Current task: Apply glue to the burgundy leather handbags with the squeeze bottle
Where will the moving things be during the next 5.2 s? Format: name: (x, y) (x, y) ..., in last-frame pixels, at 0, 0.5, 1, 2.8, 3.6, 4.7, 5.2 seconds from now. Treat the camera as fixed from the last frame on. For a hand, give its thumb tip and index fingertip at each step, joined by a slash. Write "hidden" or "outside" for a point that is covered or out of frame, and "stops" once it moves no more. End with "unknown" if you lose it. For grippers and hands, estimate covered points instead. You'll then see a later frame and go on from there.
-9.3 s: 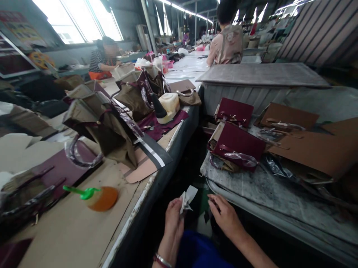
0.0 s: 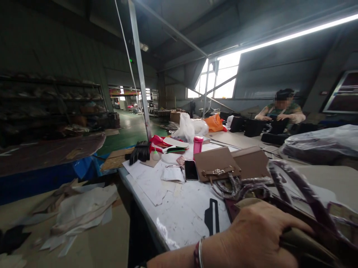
burgundy leather handbag with olive lining: (308, 234) outside outside outside outside outside outside
left hand: (298, 256)/(320, 236) outside outside unknown

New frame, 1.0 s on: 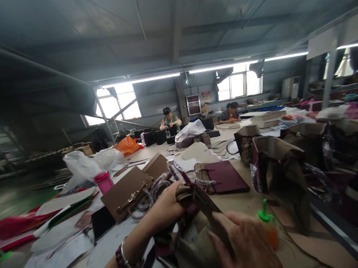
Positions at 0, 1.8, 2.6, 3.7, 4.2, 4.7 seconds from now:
amber squeeze glue bottle with green nozzle: (268, 231) (268, 231) (268, 231) (268, 231) (262, 231) (293, 242)
burgundy leather handbag with olive lining: (196, 231) (209, 256) (208, 245) outside (217, 248) (224, 231)
left hand: (192, 204)/(192, 197) (224, 212)/(223, 216) (209, 228)/(215, 210) (229, 228)/(234, 229) (227, 226)/(230, 230) (233, 227)/(231, 230)

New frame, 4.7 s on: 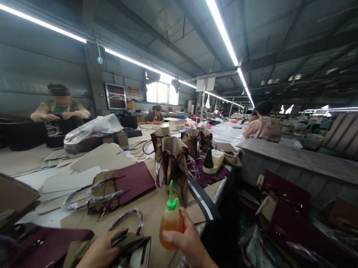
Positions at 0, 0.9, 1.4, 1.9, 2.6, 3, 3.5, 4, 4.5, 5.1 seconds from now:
amber squeeze glue bottle with green nozzle: (172, 226) (194, 249) (192, 261) (185, 240) (173, 230) (173, 232) (176, 239) (179, 234) (177, 239) (177, 259)
burgundy leather handbag with olive lining: (117, 255) (109, 264) outside outside outside outside outside outside outside outside
left hand: (129, 242)/(128, 246) (137, 234)/(130, 245) (141, 231)/(136, 237) (143, 230)/(136, 237) (143, 231)/(132, 241) (143, 232)/(132, 240) (143, 232)/(131, 240) (143, 231)/(133, 238) stops
right hand: (166, 233)/(170, 212) (203, 241)/(188, 233) (198, 246)/(189, 241) (183, 255)/(183, 230) (177, 237)/(170, 226) (179, 240)/(169, 230) (177, 246)/(172, 231) (178, 241)/(177, 227) (177, 245)/(175, 234) (179, 267)/(173, 254)

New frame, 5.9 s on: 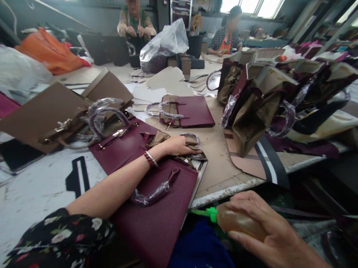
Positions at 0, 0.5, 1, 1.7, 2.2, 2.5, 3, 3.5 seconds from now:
amber squeeze glue bottle with green nozzle: (238, 222) (244, 215) (237, 226) (233, 231) (250, 263) (263, 240) (245, 214) (251, 215)
burgundy leather handbag with olive lining: (157, 198) (157, 202) (157, 203) (157, 200) (159, 183) (166, 160) (170, 171) (178, 153)
left hand: (201, 153)/(198, 150) (201, 153)/(196, 152) (201, 153)/(197, 151) (201, 153)/(196, 150) (193, 136)/(183, 134) (187, 114)/(174, 119) (186, 133)/(181, 135) (202, 119)/(184, 126)
right hand: (234, 230)/(226, 211) (237, 219)/(233, 199) (231, 235)/(222, 215) (227, 237)/(217, 218) (241, 265)/(233, 244) (252, 245)/(248, 220) (236, 217)/(235, 199) (241, 217)/(241, 199)

